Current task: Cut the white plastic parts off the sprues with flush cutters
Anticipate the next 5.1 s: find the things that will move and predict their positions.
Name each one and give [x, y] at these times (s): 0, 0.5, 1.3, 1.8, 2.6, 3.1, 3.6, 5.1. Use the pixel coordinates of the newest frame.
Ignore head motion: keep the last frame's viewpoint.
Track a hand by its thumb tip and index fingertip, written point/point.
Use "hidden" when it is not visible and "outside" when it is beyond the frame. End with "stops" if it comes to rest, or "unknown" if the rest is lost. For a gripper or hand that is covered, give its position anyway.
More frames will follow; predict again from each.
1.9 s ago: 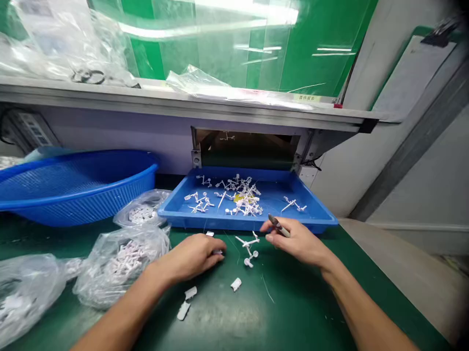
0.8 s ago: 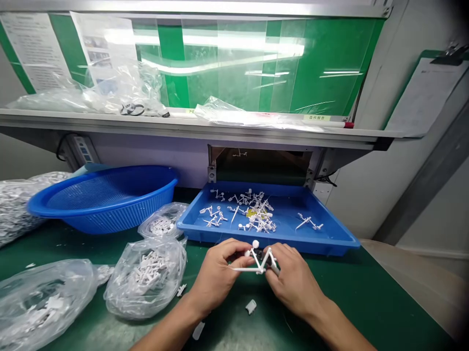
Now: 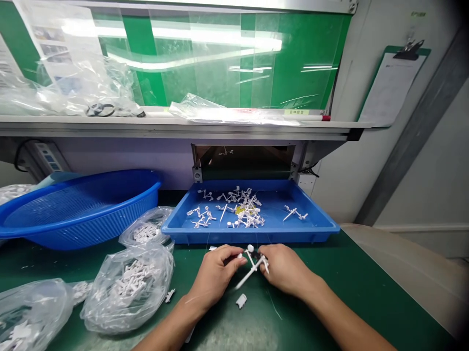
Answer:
flush cutters: [257, 256] [273, 258] [285, 234] [268, 244] [271, 237] [257, 248] [257, 252] [371, 227]
white plastic sprue: [254, 265] [262, 269] [277, 276] [257, 277] [248, 239] [247, 232] [248, 235] [362, 231]
white plastic sprue: [195, 212] [195, 212] [195, 212] [195, 212] [195, 212] [195, 212] [195, 212] [211, 190]
left hand: [244, 258]/[247, 256] [161, 238]/[168, 233] [276, 266]/[266, 260] [258, 255]/[253, 253] [257, 251]/[257, 249] [242, 244]/[245, 242] [243, 246]/[246, 244] [214, 201]/[208, 208]
right hand: [265, 263]/[264, 267] [277, 269]/[269, 257] [280, 262]/[276, 254] [263, 251]/[261, 251] [257, 245]/[259, 248] [263, 257]/[257, 251] [264, 258]/[261, 261] [365, 232]/[375, 214]

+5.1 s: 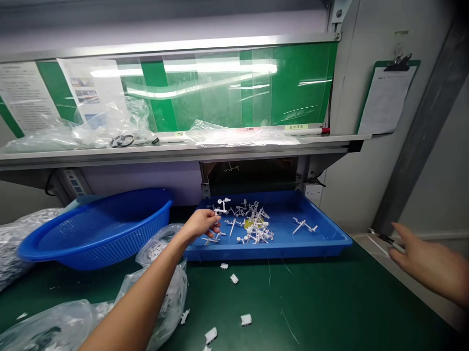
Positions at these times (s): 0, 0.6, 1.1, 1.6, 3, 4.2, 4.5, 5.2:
flush cutters: [385, 239] [285, 287] [284, 294] [304, 262] [316, 304] [327, 302] [258, 325] outside
white plastic sprue: [222, 207] [264, 259] [273, 268] [287, 264] [316, 316] [263, 338] outside [235, 322]
left hand: [225, 217]/[220, 224] [271, 285]/[274, 277] [275, 301]/[281, 292] [236, 298]/[232, 302] [309, 304]/[309, 306] [206, 263]/[205, 255] [184, 302]/[183, 286] outside
right hand: [379, 245]/[388, 225] [300, 300]/[288, 293] [296, 305]/[288, 304] [309, 272]/[304, 270] [338, 330]/[325, 320] [329, 317]/[317, 310] [260, 345]/[264, 345] outside

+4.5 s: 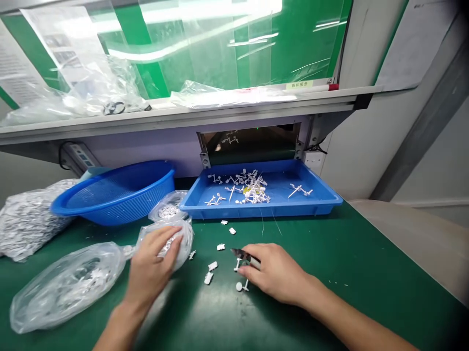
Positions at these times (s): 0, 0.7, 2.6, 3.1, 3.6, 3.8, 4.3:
flush cutters: [244, 256] [257, 282] hidden [388, 178] [270, 228] [265, 228] [257, 239]
white plastic sprue: [242, 276] [225, 254] hidden [371, 176] hidden hidden hidden
white plastic sprue: hidden hidden hidden hidden [259, 213] [255, 221] [241, 215]
left hand: [184, 241]/[183, 232] [230, 281]/[233, 276] [200, 166]/[203, 169] unknown
right hand: [244, 268]/[248, 269] [268, 293]/[263, 294] unknown

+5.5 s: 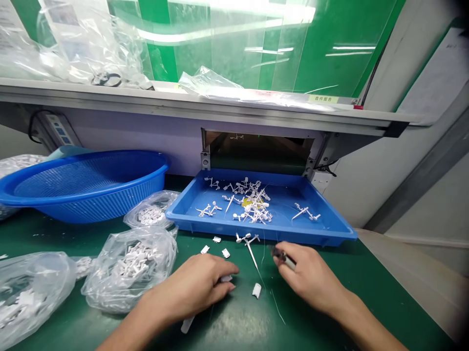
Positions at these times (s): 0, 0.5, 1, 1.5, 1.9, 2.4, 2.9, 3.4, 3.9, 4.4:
flush cutters: [281, 255] [243, 243] [259, 239] [294, 209] [297, 251] [281, 260] [277, 261] [307, 271] [293, 292] [297, 264]
white plastic sprue: [249, 246] [246, 262] [266, 302] [297, 314] [285, 264] [282, 274] [288, 272] [287, 326] [278, 304] [248, 257]
small white rectangular plastic part: [226, 278] hidden hidden hidden hidden hidden hidden [236, 271] stops
left hand: [239, 290]/[242, 284] [229, 259]/[236, 253] [245, 278]/[247, 276] [282, 304]/[290, 300] [274, 251]/[270, 252] [270, 255]/[266, 257] [266, 258]/[262, 258] [189, 239]/[185, 240] [249, 304]/[245, 309] [270, 283]/[270, 278]
right hand: [280, 265]/[278, 267] [252, 249]/[249, 248] [255, 252]/[256, 259] [288, 219]/[285, 223] [300, 257]/[292, 254] [286, 269]/[277, 261] [286, 269]/[280, 271] [302, 289]/[290, 278] [294, 313]/[282, 305] [294, 275]/[286, 268]

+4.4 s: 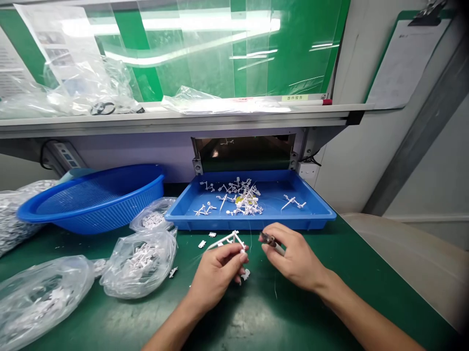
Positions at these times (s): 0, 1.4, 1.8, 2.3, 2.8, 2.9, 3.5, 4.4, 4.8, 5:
flush cutters: [270, 241] [265, 242] [266, 237] [301, 258] [331, 222] [337, 215] [263, 224] [251, 243] stops
white plastic sprue: [229, 240] [249, 243] [271, 260] hidden hidden hidden hidden hidden hidden hidden
white plastic sprue: [204, 209] [204, 209] [204, 209] [204, 209] [203, 208] [204, 205] [250, 223] [236, 223] stops
left hand: [246, 257]/[248, 255] [243, 252]/[251, 244] [186, 233]/[193, 222] [145, 205]/[146, 199] [206, 203]/[200, 203] [207, 201]/[203, 202] [237, 231]/[240, 226] [235, 238]/[239, 235] stops
right hand: [268, 249]/[261, 245] [270, 249]/[271, 253] [272, 246]/[263, 239] [309, 263]/[302, 257] unknown

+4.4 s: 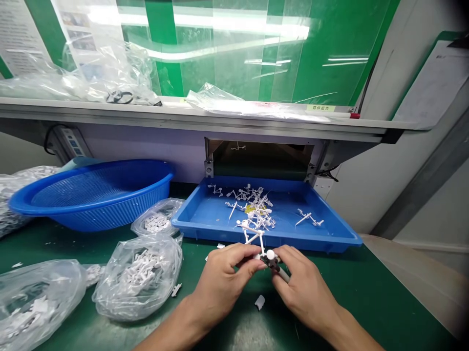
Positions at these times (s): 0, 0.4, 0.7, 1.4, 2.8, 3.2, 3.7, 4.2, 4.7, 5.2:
flush cutters: [275, 265] [276, 268] [275, 264] [285, 252] [273, 265] [273, 269] [271, 266] [288, 298] [303, 253] [278, 259]
white plastic sprue: [256, 238] [258, 240] [258, 237] [267, 263] [260, 272] [266, 276] [274, 285] [279, 312] [285, 280] [256, 235]
left hand: [262, 262]/[266, 257] [263, 265]/[267, 258] [262, 261]/[267, 255] [234, 235]/[234, 230] [256, 264]/[262, 262] [255, 272]/[261, 277] [261, 268]/[265, 265] [147, 248]/[146, 242] [263, 289]/[270, 266] [258, 256]/[257, 251]
right hand: [279, 273]/[272, 268] [281, 273]/[275, 271] [280, 270]/[273, 264] [284, 259]/[274, 247] [279, 275]/[272, 271] [275, 278]/[270, 276] [280, 275]/[281, 279] [292, 313]/[289, 310] [296, 271]/[285, 272] [283, 265]/[280, 266]

